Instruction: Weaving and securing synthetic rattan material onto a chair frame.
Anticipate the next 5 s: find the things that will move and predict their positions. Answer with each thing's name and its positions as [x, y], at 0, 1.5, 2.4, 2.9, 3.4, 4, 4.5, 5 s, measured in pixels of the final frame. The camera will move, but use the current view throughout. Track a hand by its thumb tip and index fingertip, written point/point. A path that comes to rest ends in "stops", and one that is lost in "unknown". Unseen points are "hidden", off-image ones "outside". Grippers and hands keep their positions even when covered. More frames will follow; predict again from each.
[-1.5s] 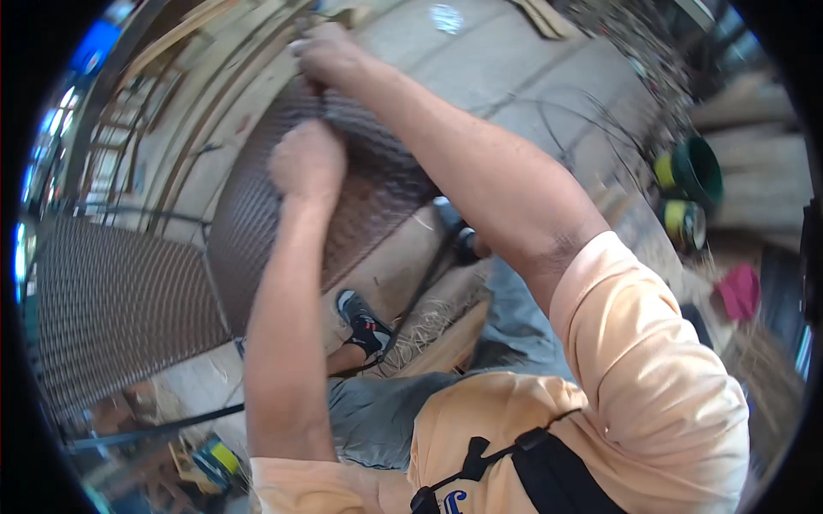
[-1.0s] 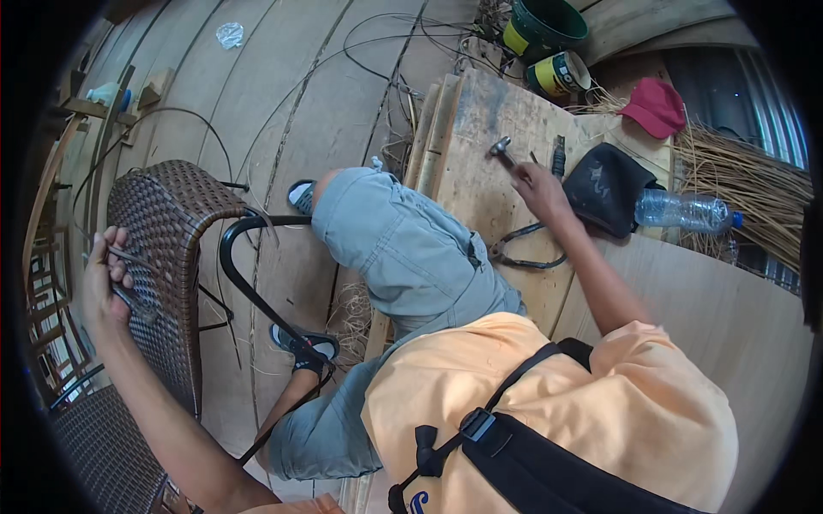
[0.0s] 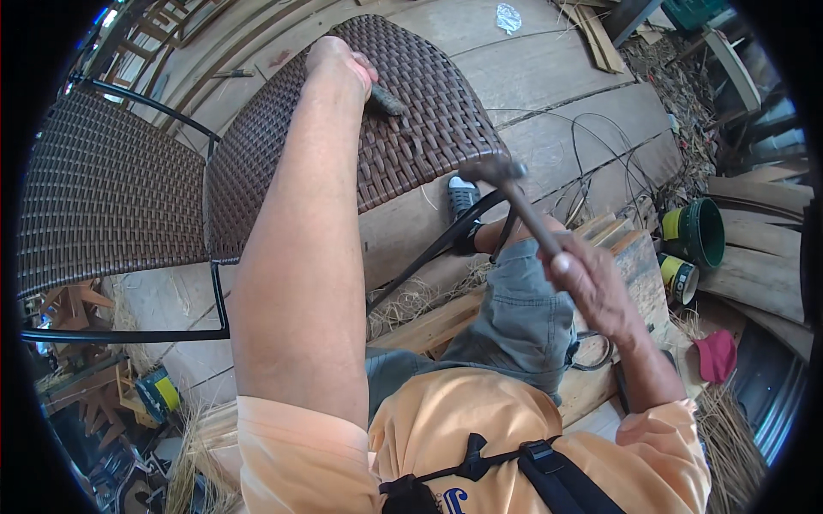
brown woven rattan chair: [238, 199] [232, 174] [231, 174] [228, 179] [227, 182] [234, 182] [241, 181] [228, 199]
metal ball-peen hammer: [534, 221] [504, 171] [515, 174] [498, 262] [513, 188] [520, 183] [511, 258] [479, 149]
small dark-handled knife: [383, 99] [372, 91] [372, 86] [373, 88] [373, 87] [368, 92] [373, 94] [378, 94]
long brown rattan strand: [409, 132] [384, 121] [382, 116] [384, 121] [383, 120] [378, 125] [382, 123] [387, 125]
right hand: [560, 256]/[547, 258] [539, 211]/[544, 183] [543, 200]/[574, 171] [535, 276]/[568, 231] [545, 229]/[577, 194] [538, 224]/[571, 195] [531, 267]/[562, 232] [533, 169]/[560, 165]

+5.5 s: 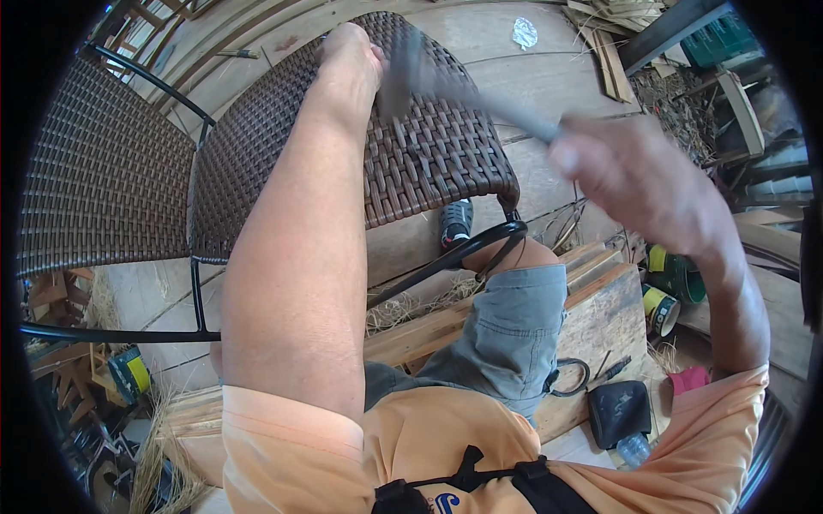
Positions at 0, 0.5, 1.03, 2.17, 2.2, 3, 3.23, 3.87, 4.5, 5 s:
brown woven rattan chair: [225, 190] [220, 189] [215, 186] [231, 230] [231, 230] [282, 184] [296, 174] [215, 215] [243, 279] [250, 302]
metal ball-peen hammer: [502, 109] [529, 197] [553, 200] [582, 377] stops
small dark-handled knife: [386, 94] [385, 92] [369, 90] [510, 303] [513, 303] [512, 295] [521, 295] [573, 286] [532, 270] [543, 260]
long brown rattan strand: [391, 130] [389, 130] [373, 130] [391, 107] stops
left hand: [351, 44]/[357, 39] [348, 35]/[357, 35] [351, 38]/[357, 38] [440, 260]/[445, 224] [428, 238]/[442, 196] [434, 204]/[458, 173] [436, 200]/[459, 174] [108, 373]/[79, 358] [154, 456]/[179, 407] [232, 489]/[239, 435]
right hand: [547, 152]/[575, 180] [573, 235]/[609, 213] [567, 223]/[590, 217] [498, 328]/[492, 331] [503, 322]/[496, 326] [504, 316]/[491, 311] [515, 315]/[502, 310] [592, 283]/[547, 280] [515, 283]/[513, 277] [540, 265]/[536, 267]

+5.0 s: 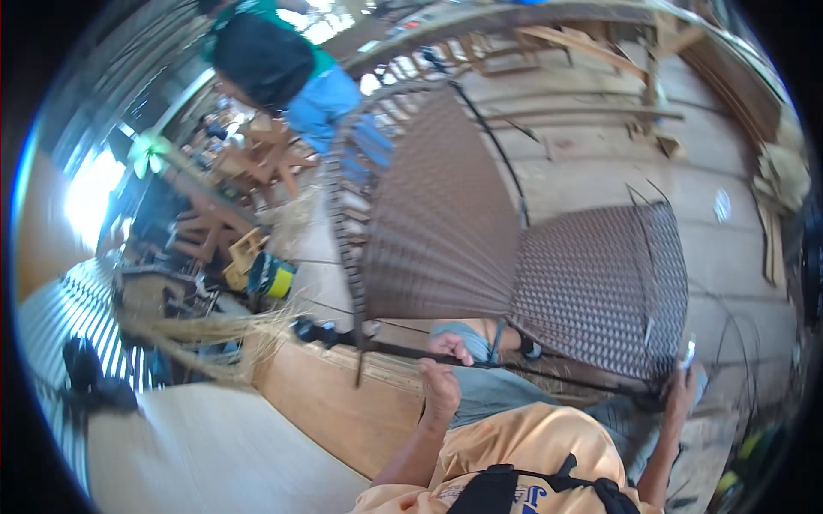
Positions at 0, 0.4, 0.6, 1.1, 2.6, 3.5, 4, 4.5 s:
brown woven rattan chair: [534, 272] [532, 272] [534, 271] [529, 266] [536, 216] [524, 219] stops
small dark-handled knife: [688, 360] [702, 326] [698, 327] hidden [650, 321] [587, 322] [665, 265] [667, 214]
left hand: [412, 367]/[454, 342] [377, 354]/[422, 332] [377, 352]/[417, 331] [350, 325]/[392, 317] [360, 176]/[379, 183] [565, 324]/[567, 323] [537, 327]/[539, 325] [544, 351]/[550, 352]
right hand: [685, 362]/[681, 365] [698, 318]/[693, 328] [694, 320]/[688, 326] [686, 312]/[674, 315] [645, 328]/[645, 337] [591, 327]/[607, 326] [656, 271]/[662, 271] [661, 217]/[664, 221]

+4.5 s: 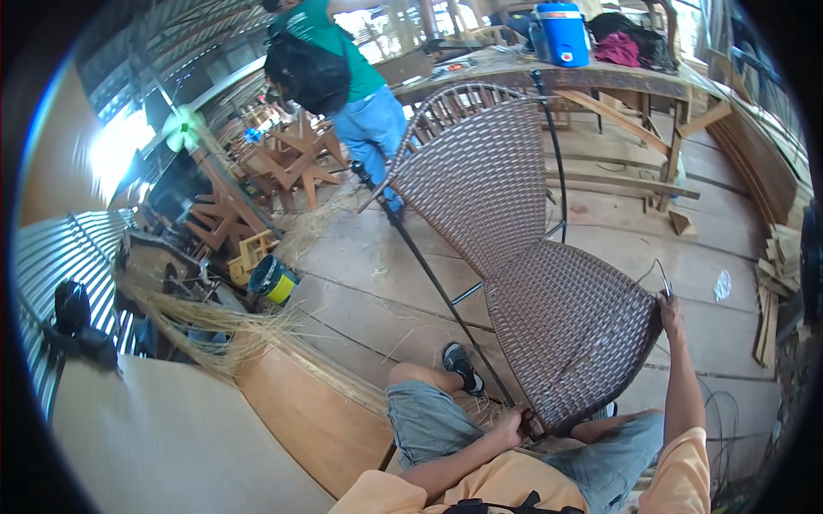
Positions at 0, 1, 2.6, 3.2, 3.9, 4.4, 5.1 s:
brown woven rattan chair: [534, 276] [563, 257] [577, 255] [572, 249] [564, 249] [565, 255] [572, 254]
small dark-handled knife: [667, 293] [679, 329] [653, 355] [657, 351] [671, 348] outside hidden
left hand: [526, 404]/[532, 406] [492, 359]/[498, 363] unknown
right hand: [662, 295]/[664, 299] [672, 334]/[674, 346] [647, 352]/[642, 362] [651, 345]/[644, 364] [663, 347]/[664, 352] outside outside

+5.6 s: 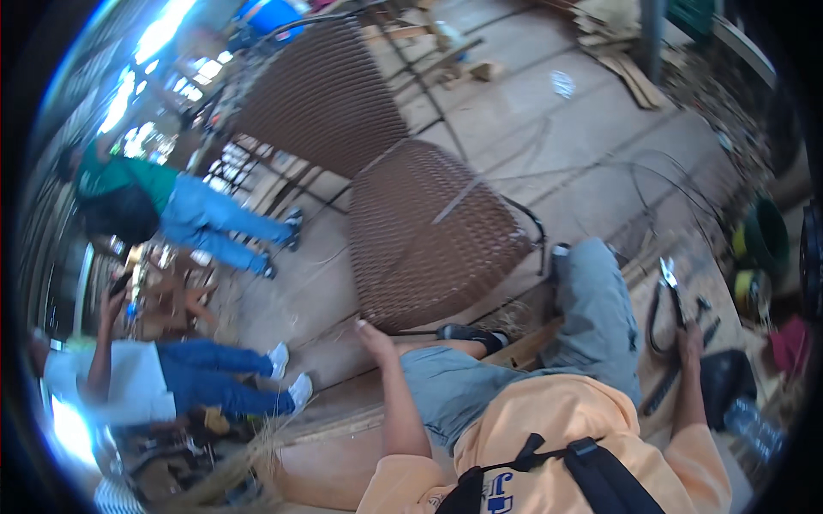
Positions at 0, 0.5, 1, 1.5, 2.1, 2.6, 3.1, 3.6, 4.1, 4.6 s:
small dark-handled knife: hidden hidden [663, 267] [527, 209] [550, 211] [489, 243] [428, 238] [446, 239] [632, 132] [618, 207]
long brown rattan strand: [453, 206] [453, 206] [453, 206] [453, 206] [453, 206] [453, 206] [410, 221] [424, 222] [541, 172] [464, 306]
left hand: [360, 321]/[358, 319] [367, 321]/[364, 317] [362, 321]/[358, 318] [362, 325]/[363, 322] [387, 308]/[356, 313] [378, 294]/[367, 301] [394, 292]/[391, 294] [393, 292]/[395, 292] [421, 238]/[421, 255] [229, 424]/[256, 433]
right hand: [680, 329]/[687, 324] [681, 323]/[690, 312] [667, 268]/[673, 267] [523, 211]/[527, 207] [547, 214]/[546, 202] [486, 238]/[481, 241] [415, 236]/[413, 247] [429, 234]/[428, 245] [639, 88]/[631, 93] [620, 169]/[614, 170]

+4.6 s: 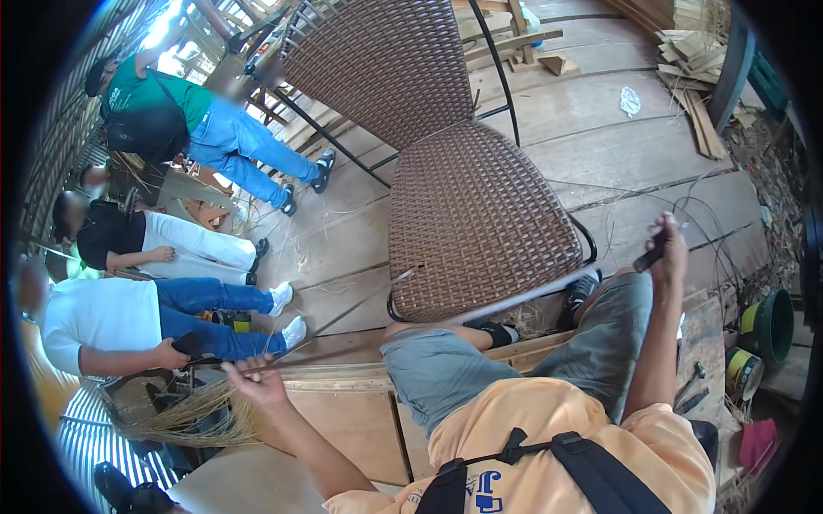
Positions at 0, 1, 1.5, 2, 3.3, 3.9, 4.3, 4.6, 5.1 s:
small dark-handled knife: [656, 251] [507, 300] [554, 327] [542, 329] [546, 326] [521, 334] stops
long brown rattan strand: [489, 308] [350, 302] [351, 337] [371, 371] stops
left hand: [221, 366]/[246, 379] [452, 273]/[445, 258] [515, 342]/[510, 345] [505, 345]/[500, 352] [501, 354]/[496, 358] [507, 343]/[500, 353] stops
right hand: [669, 215]/[663, 213] [497, 283]/[497, 285] [550, 303]/[551, 305] [536, 304]/[536, 305] [539, 300]/[540, 312] [526, 322]/[528, 332] stops

